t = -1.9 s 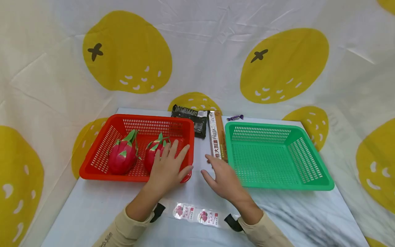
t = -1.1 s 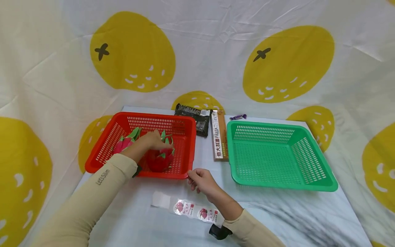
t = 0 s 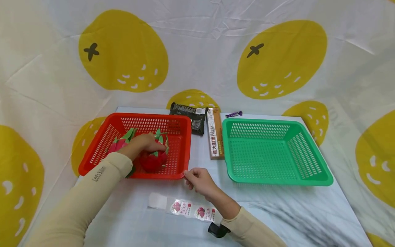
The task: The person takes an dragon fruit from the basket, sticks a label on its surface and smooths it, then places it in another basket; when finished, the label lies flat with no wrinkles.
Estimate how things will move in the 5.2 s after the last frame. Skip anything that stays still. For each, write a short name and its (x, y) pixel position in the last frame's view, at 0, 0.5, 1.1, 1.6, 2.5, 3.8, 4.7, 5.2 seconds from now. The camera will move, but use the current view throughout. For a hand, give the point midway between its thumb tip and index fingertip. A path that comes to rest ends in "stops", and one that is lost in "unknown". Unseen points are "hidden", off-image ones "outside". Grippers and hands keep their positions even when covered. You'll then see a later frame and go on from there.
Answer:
pink dragon fruit: (153, 156) (158, 143) (204, 181) (206, 186) (203, 184) (198, 179) stops
dragon fruit sticker label: (181, 207) (181, 207) (181, 207) (181, 207) (181, 207) hidden (194, 227) (195, 230)
glossy label backing strip: (193, 210) (193, 210) (193, 210) (193, 210) (193, 210) (200, 219) (199, 222) (200, 225)
left hand: (157, 147) (162, 137) (209, 170) (211, 176) (209, 177) (201, 218) (205, 223) (207, 225)
right hand: (183, 177) (189, 195) (212, 218) (216, 224) (214, 220) (206, 223) (208, 226) (212, 226)

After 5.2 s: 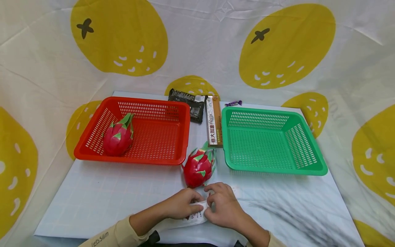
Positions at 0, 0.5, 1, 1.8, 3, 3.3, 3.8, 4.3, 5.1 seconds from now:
pink dragon fruit: (198, 168) (198, 168) (198, 168) (198, 168) (198, 168) (192, 170) (193, 170) (194, 173) (196, 185)
dragon fruit sticker label: hidden hidden (201, 186) (191, 183) (189, 173) (189, 173) (190, 173) (190, 175) (195, 190)
dragon fruit sticker label: (193, 216) (185, 214) (183, 215) (178, 211) stops
glossy label backing strip: (198, 212) (198, 204) (198, 206) (188, 204) stops
left hand: (204, 212) (193, 207) (192, 203) (183, 188) (185, 186) (186, 183) (186, 185) (184, 188) (176, 182)
right hand: (209, 213) (218, 202) (210, 197) (196, 179) (190, 163) (189, 164) (190, 167) (193, 175) (196, 191)

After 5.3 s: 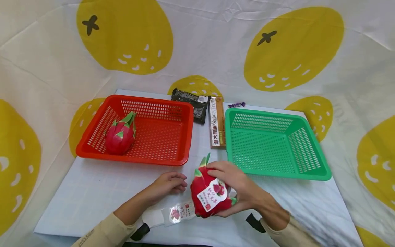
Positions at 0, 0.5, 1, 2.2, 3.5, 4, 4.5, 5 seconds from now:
pink dragon fruit: (210, 193) (276, 126) (254, 129) (245, 141) stops
dragon fruit sticker label: (212, 194) (287, 114) (262, 116) hidden hidden hidden hidden hidden
left hand: (184, 181) (214, 172) (230, 159) (231, 161) (133, 112) (123, 126) stops
right hand: (210, 194) (276, 121) (256, 125) (246, 131) (182, 163) (181, 164) (178, 159) (177, 163)

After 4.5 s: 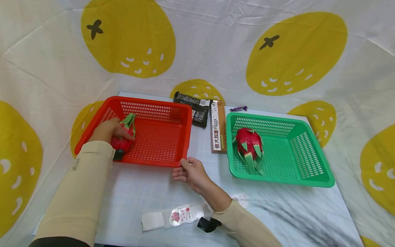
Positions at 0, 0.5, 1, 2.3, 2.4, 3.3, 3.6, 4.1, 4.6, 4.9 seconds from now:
pink dragon fruit: (122, 138) (123, 135) (133, 118) (204, 173) stops
dragon fruit sticker label: (180, 215) (180, 215) (180, 215) (180, 215) (180, 215) (203, 212) (203, 214) (201, 206) (202, 205) (198, 205)
glossy label backing strip: (196, 212) (196, 212) (196, 212) (196, 212) (196, 212) (210, 217) (211, 219) (208, 212) (205, 209) (236, 206)
left hand: (122, 129) (125, 128) (137, 118) (201, 187) (201, 186) (187, 205) (195, 217) (192, 212) (194, 207) (195, 211)
right hand: (178, 163) (178, 167) (180, 168) (223, 227) (222, 227) (225, 225) (226, 223) (219, 212) (191, 215) (195, 215)

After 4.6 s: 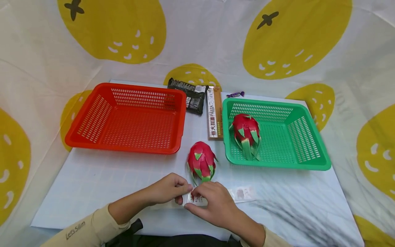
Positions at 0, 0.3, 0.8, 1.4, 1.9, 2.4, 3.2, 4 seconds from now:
dragon fruit sticker label: (194, 198) (190, 198) (189, 200) (201, 194) (207, 155) (213, 153) (214, 144) (211, 148)
glossy label backing strip: (201, 200) (232, 195) (227, 196) (192, 201) (201, 198) stops
left hand: (190, 197) (192, 200) (191, 205) (174, 206) (185, 184) (208, 151) (214, 138) (209, 142)
right hand: (187, 205) (192, 205) (193, 206) (216, 194) (224, 161) (222, 160) (213, 162) (210, 166)

